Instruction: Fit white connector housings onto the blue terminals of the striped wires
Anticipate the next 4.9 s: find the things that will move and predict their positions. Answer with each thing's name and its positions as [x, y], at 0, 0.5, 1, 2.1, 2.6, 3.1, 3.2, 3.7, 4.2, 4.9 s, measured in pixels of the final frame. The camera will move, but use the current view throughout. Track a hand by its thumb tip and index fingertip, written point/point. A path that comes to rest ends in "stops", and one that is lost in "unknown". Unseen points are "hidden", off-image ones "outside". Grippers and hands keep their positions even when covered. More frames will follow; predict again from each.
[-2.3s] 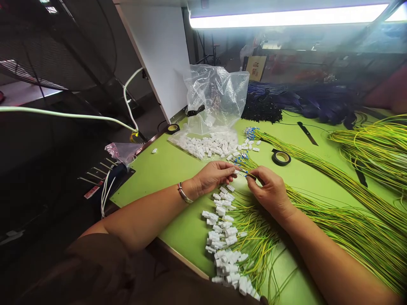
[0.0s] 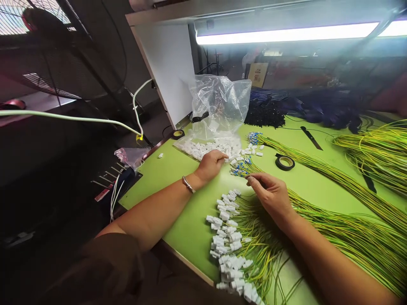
white connector housing: hidden hidden [221, 160] [245, 180] [245, 182] [245, 183] [245, 182] [246, 212] hidden hidden
left hand: [222, 159]/[229, 157] [233, 166]/[236, 164] [220, 160]/[223, 160] [243, 179]/[242, 174] [247, 184]/[245, 178] [248, 185]/[247, 180] [247, 185]/[245, 179] [244, 212]/[249, 213] [237, 180]/[238, 181] [236, 181]/[236, 181]
right hand: [249, 178]/[246, 181] [253, 179]/[248, 174] [252, 180]/[248, 180] [250, 184]/[251, 191] [249, 182]/[250, 192] [246, 182]/[248, 191] [246, 182]/[248, 192] [246, 182]/[249, 180] [243, 184]/[244, 184] [251, 177]/[248, 176]

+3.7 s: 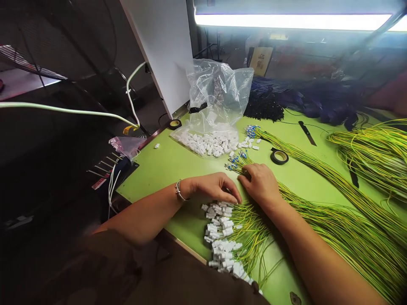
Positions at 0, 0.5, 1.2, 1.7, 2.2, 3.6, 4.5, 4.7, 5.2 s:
white connector housing: hidden hidden hidden [225, 158] [224, 158] [238, 167] [235, 171] [235, 171] [234, 174]
left hand: [236, 203]/[241, 204] [232, 173]/[233, 173] [231, 174]/[231, 174] [227, 160]/[229, 163] [222, 159]/[226, 158] [242, 169]/[238, 170] [236, 168]/[236, 167] [238, 170]/[236, 170] [240, 171]/[235, 171]
right hand: [241, 175]/[243, 173] [237, 177]/[239, 176] [246, 171]/[242, 169] [242, 173]/[242, 174] [248, 166]/[248, 168] [247, 173]/[250, 177] [246, 175]/[249, 178] [246, 176]/[249, 179] [243, 177]/[246, 180]

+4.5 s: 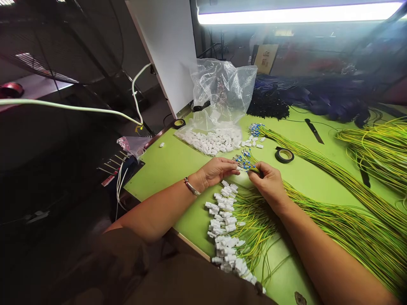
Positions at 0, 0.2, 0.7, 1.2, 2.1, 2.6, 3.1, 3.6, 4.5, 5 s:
white connector housing: [238, 169] [238, 169] [238, 172] [236, 172] [240, 177] [233, 184] [233, 184] [233, 184] hidden hidden
white connector housing: hidden hidden hidden hidden hidden [215, 152] [224, 152] [236, 169] [239, 171] [238, 174]
left hand: [240, 166]/[240, 165] [241, 168]/[240, 168] [244, 169]/[238, 169] [243, 172]/[239, 169] [243, 179]/[238, 180] [214, 153]/[218, 154] [224, 155]/[228, 153] [238, 166]/[236, 167] [244, 170]/[239, 173] [244, 173]/[238, 176]

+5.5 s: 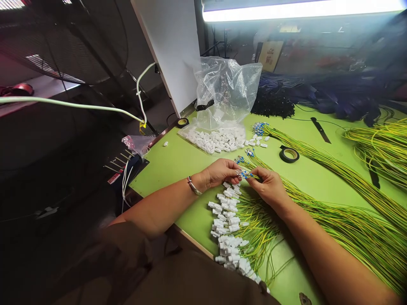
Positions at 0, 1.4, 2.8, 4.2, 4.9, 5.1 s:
bunch of green-yellow wires with blue terminals: [252, 175] [255, 165] [256, 167] [254, 170] [251, 173] [251, 172]
white connector housing: [240, 175] [239, 185] [232, 174] hidden hidden hidden
white connector housing: hidden hidden [218, 154] [244, 169] [243, 173] [243, 174]
left hand: [247, 173]/[243, 173] [235, 187]/[236, 186] [216, 157]/[219, 156] [244, 175]/[241, 170] [245, 178]/[240, 173] [243, 180]/[240, 175]
right hand: [249, 178]/[249, 181] [253, 168]/[253, 170] [251, 170]/[254, 172] [250, 173]/[257, 179] [247, 177]/[254, 182] [248, 176]/[253, 181]

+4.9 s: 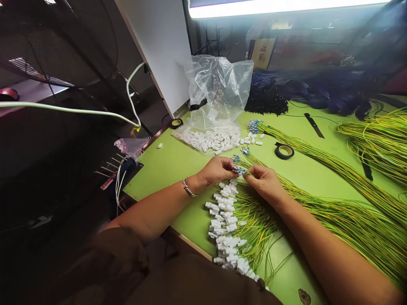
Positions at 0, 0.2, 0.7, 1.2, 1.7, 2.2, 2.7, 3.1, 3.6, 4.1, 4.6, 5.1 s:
bunch of green-yellow wires with blue terminals: [246, 171] [246, 171] [246, 168] [248, 165] [248, 167] [250, 167] [250, 168] [249, 170] [249, 172] [248, 163] stops
white connector housing: [238, 173] [238, 173] [238, 178] [225, 180] [225, 180] [225, 180] [225, 180] [225, 180] [225, 180] hidden hidden hidden
white connector housing: hidden hidden hidden [217, 151] [218, 150] [234, 165] [239, 168] [239, 171] [240, 174] [238, 201] [230, 183] hidden
white connector housing: hidden hidden hidden hidden hidden hidden hidden hidden hidden hidden [217, 149] [231, 162]
left hand: [241, 177]/[235, 172] [239, 179]/[236, 174] [240, 183]/[238, 177] [218, 150]/[221, 151] [216, 154]/[219, 154] [235, 164]/[235, 162] [239, 170]/[236, 166] [239, 175]/[236, 172] [241, 179]/[235, 175] [225, 197]/[234, 206] [216, 151]/[219, 152] [233, 164]/[236, 158]
right hand: [243, 176]/[250, 180] [244, 175]/[249, 179] [244, 172]/[250, 177] [246, 169]/[248, 169] [244, 171]/[246, 173] [246, 172]/[251, 175] [246, 171]/[249, 175] [244, 174]/[245, 177] [245, 176]/[246, 180] [247, 167]/[247, 168] [246, 167]/[248, 171] [245, 168]/[248, 174]

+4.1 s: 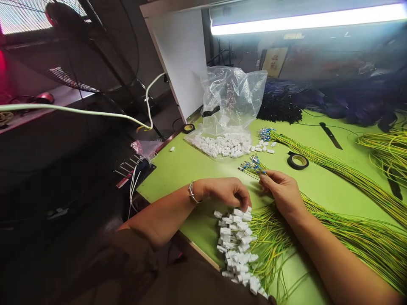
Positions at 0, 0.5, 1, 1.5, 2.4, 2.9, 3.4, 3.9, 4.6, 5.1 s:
bunch of green-yellow wires with blue terminals: [259, 171] [262, 172] [262, 173] [262, 175] [261, 175] [259, 180] stops
white connector housing: [249, 210] [241, 191] hidden hidden hidden hidden hidden hidden hidden hidden
white connector housing: hidden [228, 155] [242, 169] [247, 174] [243, 173] [247, 178] stops
left hand: [235, 204]/[245, 214] [226, 157]/[230, 158] [245, 171]/[248, 165] [250, 175]/[252, 173] [248, 176]/[244, 170] [255, 177]/[250, 178] [255, 179]/[247, 180] [253, 177]/[246, 179] [249, 177]/[246, 180] [255, 181]/[247, 182]
right hand: [259, 175]/[259, 176] [258, 175]/[260, 179] [257, 177]/[260, 182] [255, 179]/[261, 184] [255, 180]/[262, 186] [254, 185]/[259, 190] stops

